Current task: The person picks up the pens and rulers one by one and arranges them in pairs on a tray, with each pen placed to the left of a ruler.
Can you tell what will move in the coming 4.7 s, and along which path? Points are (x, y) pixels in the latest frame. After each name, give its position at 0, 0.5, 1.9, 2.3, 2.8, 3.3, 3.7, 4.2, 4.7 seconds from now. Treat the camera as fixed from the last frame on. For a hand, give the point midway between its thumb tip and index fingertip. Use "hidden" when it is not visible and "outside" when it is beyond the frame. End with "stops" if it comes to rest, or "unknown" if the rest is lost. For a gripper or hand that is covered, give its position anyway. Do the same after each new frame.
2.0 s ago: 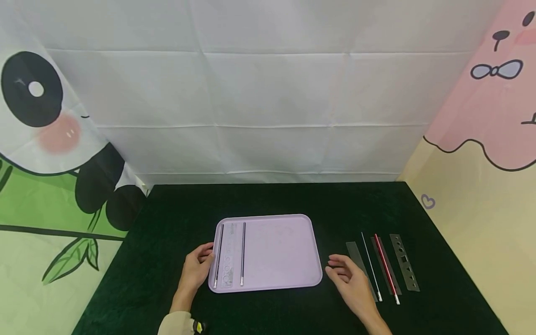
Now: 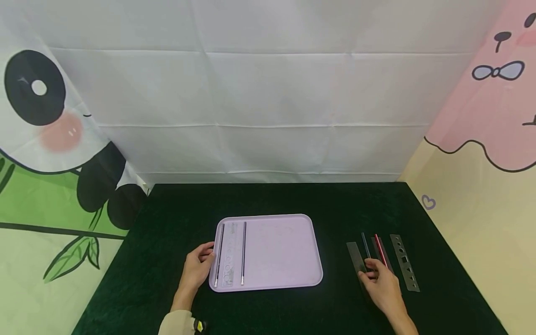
clear plastic ruler: (361, 271) (360, 272) (353, 276) (351, 275) (347, 270) (342, 264) (335, 260) (329, 256) (322, 251)
right hand: (354, 267) (352, 270) (349, 272) (346, 271) (343, 265) (338, 260) (332, 255) (325, 251) (318, 247)

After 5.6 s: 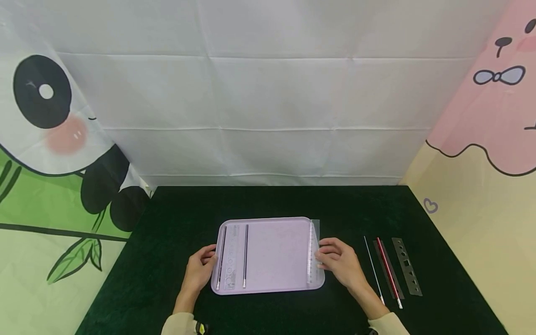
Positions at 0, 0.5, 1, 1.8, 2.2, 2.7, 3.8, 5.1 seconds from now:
clear plastic ruler: (313, 251) (307, 251) (301, 250) (293, 248) (291, 248) (286, 247) (273, 249) (262, 253)
right hand: (310, 248) (304, 247) (298, 246) (290, 245) (287, 244) (283, 242) (270, 244) (259, 247)

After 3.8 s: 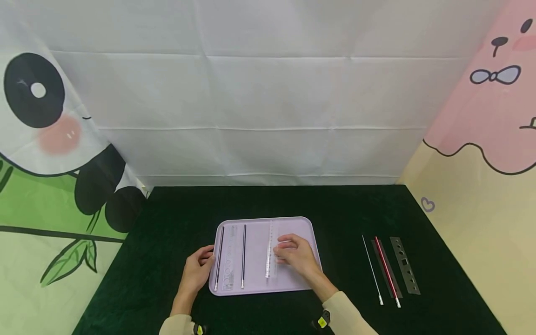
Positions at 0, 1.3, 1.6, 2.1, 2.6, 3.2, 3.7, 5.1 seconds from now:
clear plastic ruler: (271, 249) (261, 253) (259, 254) (257, 254) stops
right hand: (269, 244) (257, 248) (256, 248) (254, 249) stops

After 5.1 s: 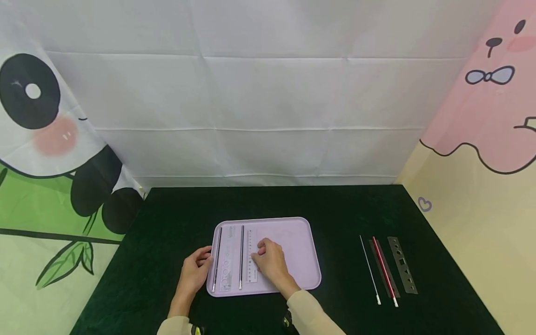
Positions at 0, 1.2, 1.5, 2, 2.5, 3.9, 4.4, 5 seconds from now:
right hand: (248, 250) (258, 250) (260, 251) (268, 252) (274, 253) (291, 256) (297, 256) (309, 258)

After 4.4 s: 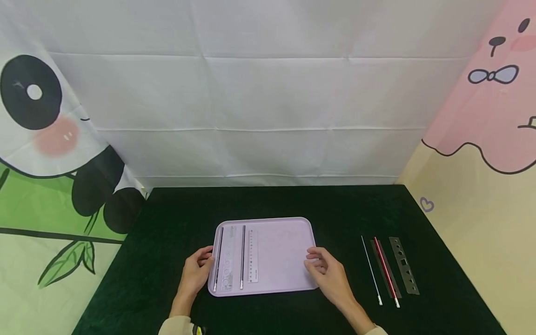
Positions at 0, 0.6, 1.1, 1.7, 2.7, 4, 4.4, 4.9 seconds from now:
right hand: (298, 256) (310, 259) (321, 260) (333, 260) (355, 264) (362, 268) stops

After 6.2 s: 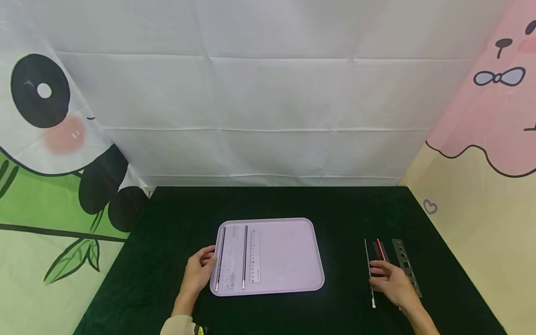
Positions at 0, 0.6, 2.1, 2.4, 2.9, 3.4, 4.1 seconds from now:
thin dark pen with white end: (369, 273) (364, 268) (339, 253) (332, 250) (323, 249) (314, 248) (304, 249)
right hand: (362, 270) (357, 267) (332, 250) (325, 247) (316, 245) (306, 245) (298, 247)

